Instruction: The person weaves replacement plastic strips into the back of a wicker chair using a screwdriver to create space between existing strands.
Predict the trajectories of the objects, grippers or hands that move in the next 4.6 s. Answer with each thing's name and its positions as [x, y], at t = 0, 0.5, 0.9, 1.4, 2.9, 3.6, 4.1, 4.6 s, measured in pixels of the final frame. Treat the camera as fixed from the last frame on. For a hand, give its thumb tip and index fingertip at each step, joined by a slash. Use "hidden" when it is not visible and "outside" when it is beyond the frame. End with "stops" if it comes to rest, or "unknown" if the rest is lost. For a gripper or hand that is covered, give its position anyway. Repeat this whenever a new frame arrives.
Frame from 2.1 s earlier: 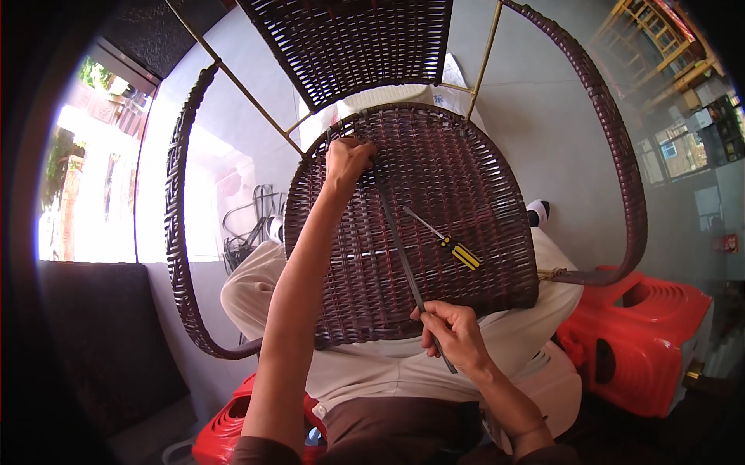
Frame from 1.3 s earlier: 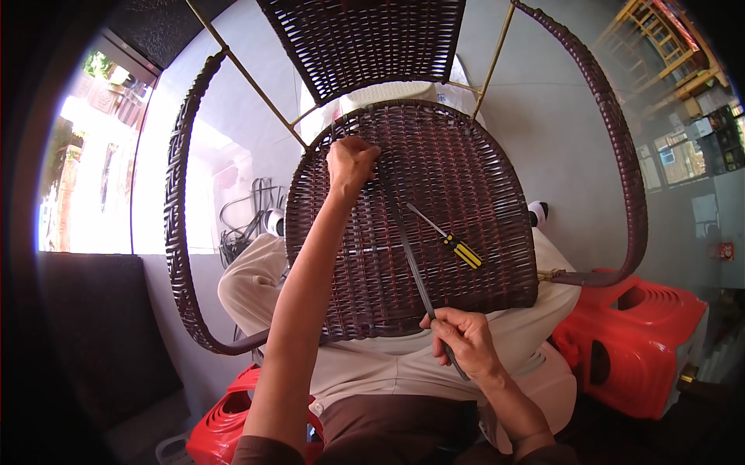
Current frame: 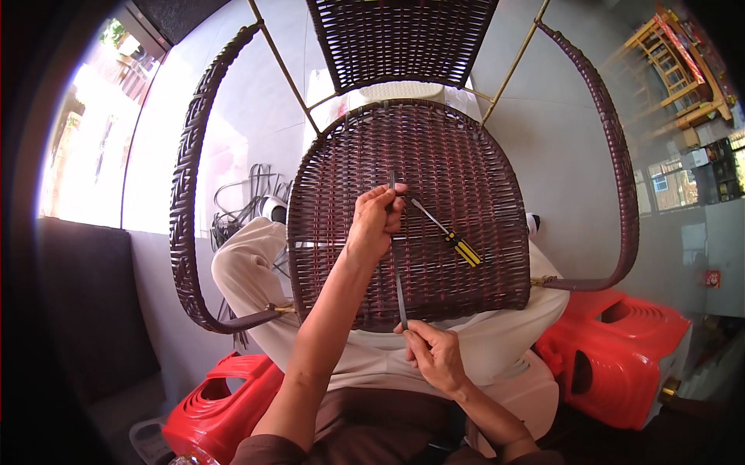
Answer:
dark plastic weaving strip: [397, 277] [382, 273] [382, 275] [395, 258] [497, 186] [475, 137] [456, 128] [456, 127]
yellow and black screwdriver: [451, 236] [450, 237] [450, 231] [485, 216] [482, 216] [422, 226] [384, 223] [383, 222]
left hand: [391, 187]/[403, 189] [387, 194]/[396, 198] [388, 199]/[398, 204] [393, 242]/[407, 242] [447, 272]/[450, 275] [438, 232]/[432, 236] [391, 216]/[407, 230] [390, 210]/[397, 230]
right hand: [407, 333]/[397, 332] [457, 253]/[467, 234] [447, 239]/[453, 222] [480, 224]/[490, 213] [484, 245]/[482, 247] [563, 125]/[555, 123] [531, 78]/[529, 77] [527, 78]/[527, 77]

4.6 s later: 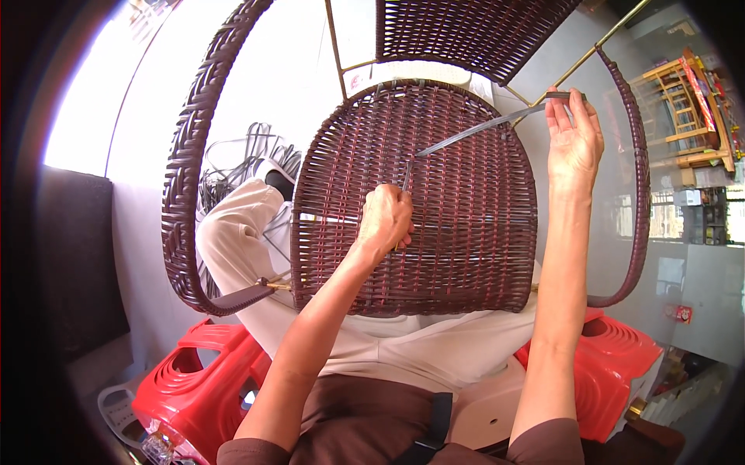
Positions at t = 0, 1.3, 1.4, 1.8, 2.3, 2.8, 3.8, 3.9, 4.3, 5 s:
dark plastic weaving strip: [495, 122] [436, 105] [456, 116] [462, 117] [445, 84] [431, 74] [427, 69] [426, 68] [419, 67] [394, 88]
left hand: [406, 193]/[409, 214] [413, 199]/[411, 213] [421, 210]/[423, 198] [413, 196]/[412, 210] unknown
right hand: [576, 95]/[574, 93] [408, 140]/[403, 141] [399, 198]/[392, 197] [431, 156]/[425, 156] [441, 139]/[440, 141] [432, 132]/[434, 141] [429, 131]/[430, 138] [428, 131]/[429, 137] [422, 137]/[425, 138] [417, 146]/[419, 140]

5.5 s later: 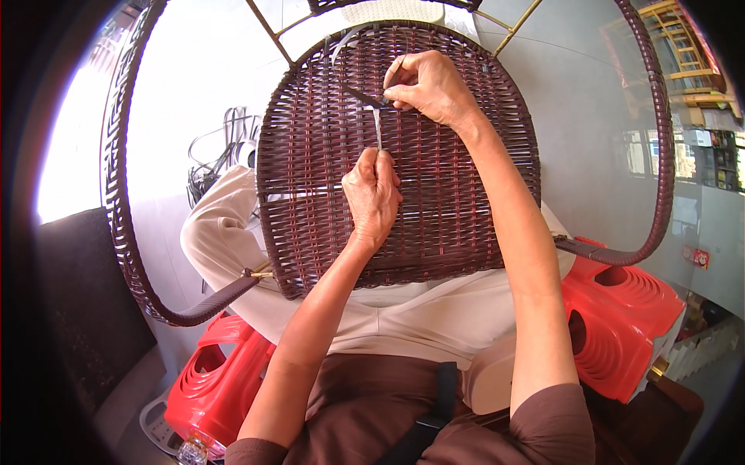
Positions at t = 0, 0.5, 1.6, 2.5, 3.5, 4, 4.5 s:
dark plastic weaving strip: [346, 38] [355, 16] [370, 12] [370, 22] [360, 26] [362, 24] [367, 23]

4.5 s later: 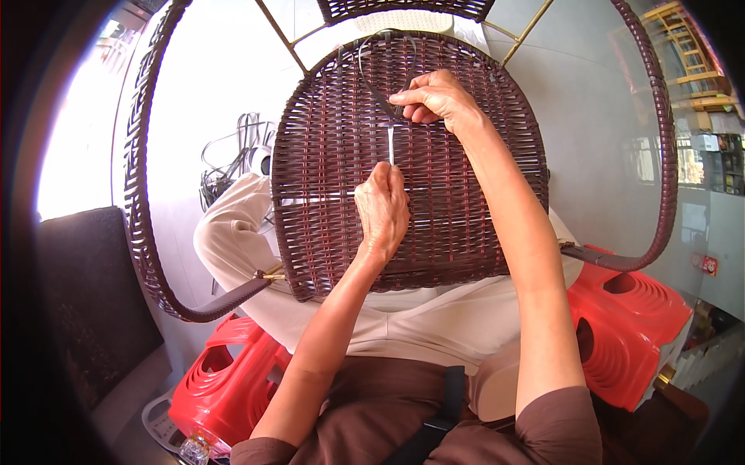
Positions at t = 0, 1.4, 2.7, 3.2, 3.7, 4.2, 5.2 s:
yellow and black screwdriver: [391, 172] [391, 173] [384, 177] [389, 179] [391, 180] [391, 179] [383, 194]
left hand: [393, 167]/[396, 184] [395, 167]/[401, 188] [384, 172]/[385, 190] [393, 173]/[396, 192] [393, 177]/[392, 195] [393, 178]/[392, 194] [386, 189]/[395, 206]

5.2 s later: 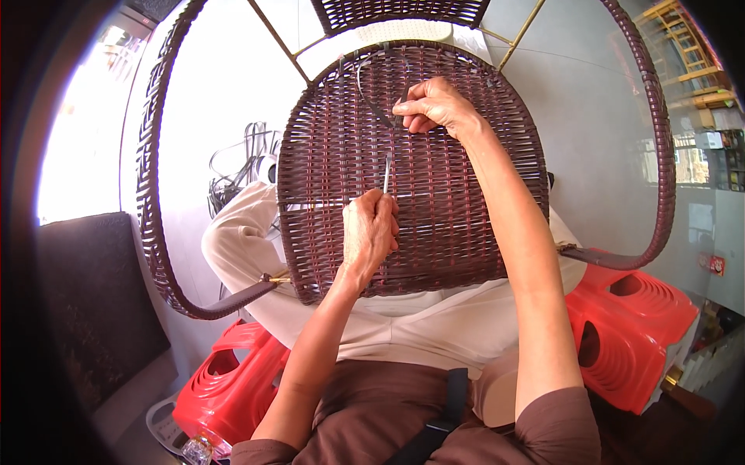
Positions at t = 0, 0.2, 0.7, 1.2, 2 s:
left hand: [387, 194]/[396, 212] [387, 189]/[394, 208] [389, 183]/[387, 198] [391, 190]/[388, 206] [392, 189]/[389, 207]

